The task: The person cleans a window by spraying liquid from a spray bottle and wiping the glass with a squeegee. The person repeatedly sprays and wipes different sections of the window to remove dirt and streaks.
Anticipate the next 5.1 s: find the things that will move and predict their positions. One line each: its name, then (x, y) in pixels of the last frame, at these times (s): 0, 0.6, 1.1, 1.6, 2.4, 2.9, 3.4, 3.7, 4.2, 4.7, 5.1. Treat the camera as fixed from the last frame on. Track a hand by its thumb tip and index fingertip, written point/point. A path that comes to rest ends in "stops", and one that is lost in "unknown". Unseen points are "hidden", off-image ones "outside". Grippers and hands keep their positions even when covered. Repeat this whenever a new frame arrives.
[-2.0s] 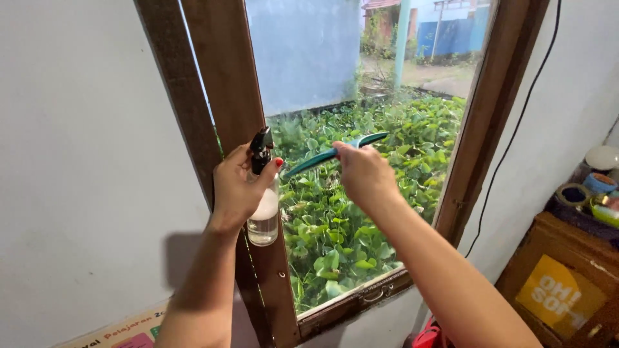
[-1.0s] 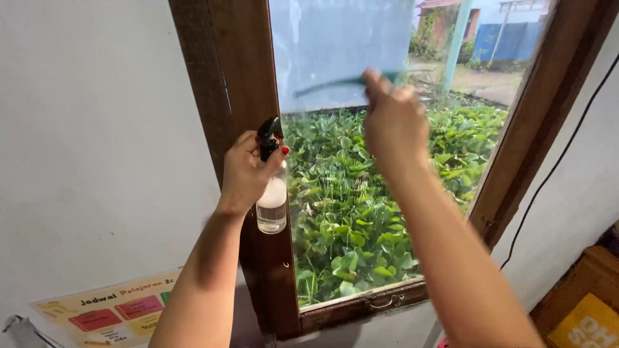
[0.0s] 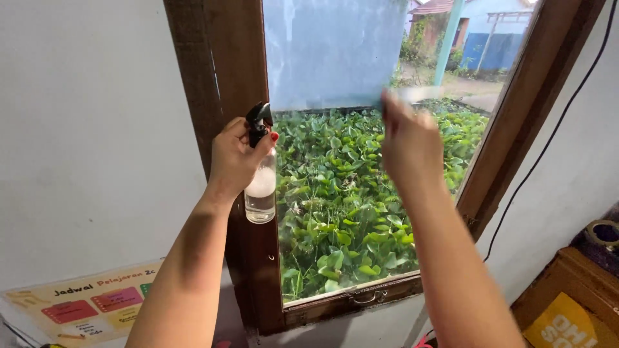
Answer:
clear spray bottle with black nozzle: (260, 169) (259, 167) (261, 167) (262, 168) (261, 171) (266, 188) (272, 205) (275, 216) (305, 258) (316, 264) (317, 272)
light blue squeegee: (383, 99) (363, 134) (342, 194) (340, 201) (359, 192) (340, 249) (338, 212) (377, 182) (377, 226) (375, 235) (408, 176)
right hand: (384, 117)/(378, 108) (368, 149)/(364, 132) (348, 203)/(341, 187) (344, 220)/(340, 201) (372, 203)/(362, 201) (342, 255)/(337, 242) (343, 226)/(337, 207) (380, 197)/(376, 186) (380, 238)/(374, 226) (382, 238)/(375, 228) (417, 185)/(411, 174)

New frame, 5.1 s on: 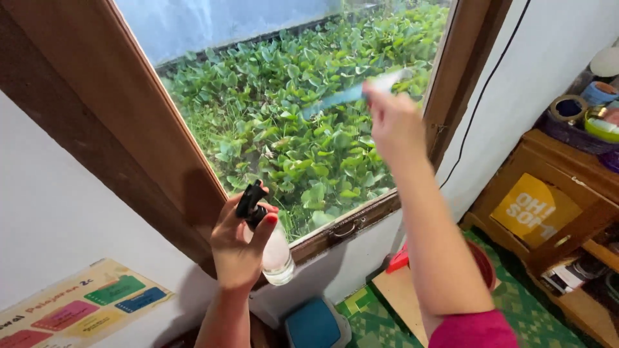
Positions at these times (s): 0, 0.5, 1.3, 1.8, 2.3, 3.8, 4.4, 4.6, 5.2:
clear spray bottle with black nozzle: (269, 237) (278, 236) (300, 241) (285, 242) (295, 245) (311, 245) (342, 231) (327, 225) (325, 217)
light blue squeegee: (361, 93) (389, 51) (395, 39) (368, 156) (373, 121) (398, 75) (401, 108) (401, 77) (394, 87)
left hand: (273, 215)/(268, 202) (284, 216)/(283, 203) (316, 222)/(314, 207) (296, 220)/(297, 209) (307, 219)/(308, 212) (316, 218)/(316, 214) (345, 210)/(342, 209) (337, 206)/(331, 206) (335, 197)/(329, 192)
right hand: (373, 102)/(363, 91) (399, 73)/(392, 52) (413, 65)/(411, 38) (380, 154)/(370, 149) (387, 121)/(376, 111) (411, 98)/(403, 84) (416, 127)/(408, 109) (415, 100)/(409, 78) (407, 115)/(402, 91)

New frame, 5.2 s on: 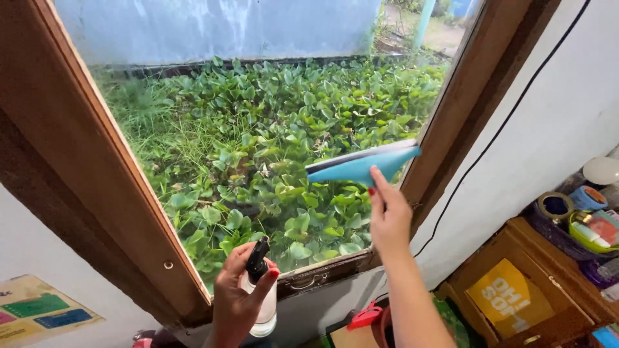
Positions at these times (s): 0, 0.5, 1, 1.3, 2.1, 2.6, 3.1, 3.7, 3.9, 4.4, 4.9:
clear spray bottle with black nozzle: (260, 289) (289, 275) (309, 276) (304, 288) (247, 322) (246, 336) (256, 339) (210, 339) (198, 336) (199, 333) (196, 346)
light blue squeegee: (368, 165) (418, 210) (427, 232) (412, 236) (362, 175) (390, 78) (382, 126) (359, 157) (358, 86) (331, 248) (292, 90)
left hand: (275, 271)/(274, 262) (315, 262)/(311, 236) (327, 261)/(326, 248) (327, 278)/(319, 245) (267, 301)/(255, 270) (267, 312)/(251, 279) (277, 315)/(262, 283) (233, 316)/(218, 288) (221, 309)/(207, 283) (223, 316)/(219, 302) (220, 315)/(205, 293)
right hand: (375, 195)/(375, 171) (423, 242)/(431, 220) (430, 264)/(439, 243) (418, 268)/(423, 243) (371, 192)/(369, 173) (403, 99)/(397, 84) (400, 147)/(389, 132) (372, 178)/(360, 171) (373, 104)/(365, 94) (339, 261)/(335, 246) (301, 115)/(299, 95)

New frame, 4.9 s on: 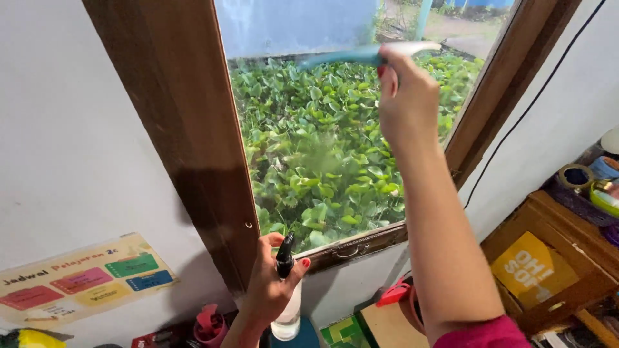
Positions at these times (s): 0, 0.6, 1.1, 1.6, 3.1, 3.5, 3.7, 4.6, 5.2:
clear spray bottle with black nozzle: (286, 288) (297, 232) (278, 250) (272, 265) (251, 291) (246, 292) (248, 289) (252, 284) (243, 294)
light blue squeegee: (375, 56) (310, 207) (321, 207) outside (309, 147) (308, 163) (330, 128) (308, 212) (316, 179)
left hand: (305, 262)/(286, 246) (305, 221)/(271, 198) (304, 244)/(278, 203) (291, 248)/(276, 218) (269, 275)/(256, 244) (266, 276)/(253, 242) (268, 273)/(254, 242) (269, 270)/(257, 240) (262, 279)/(246, 250)
right hand: (383, 78)/(379, 61) (315, 239)/(321, 219) (326, 240)/(332, 212) (372, 27)/outside (322, 153)/(313, 139) (319, 167)/(313, 155) (337, 149)/(328, 134) (319, 220)/(311, 204) (322, 195)/(319, 182)

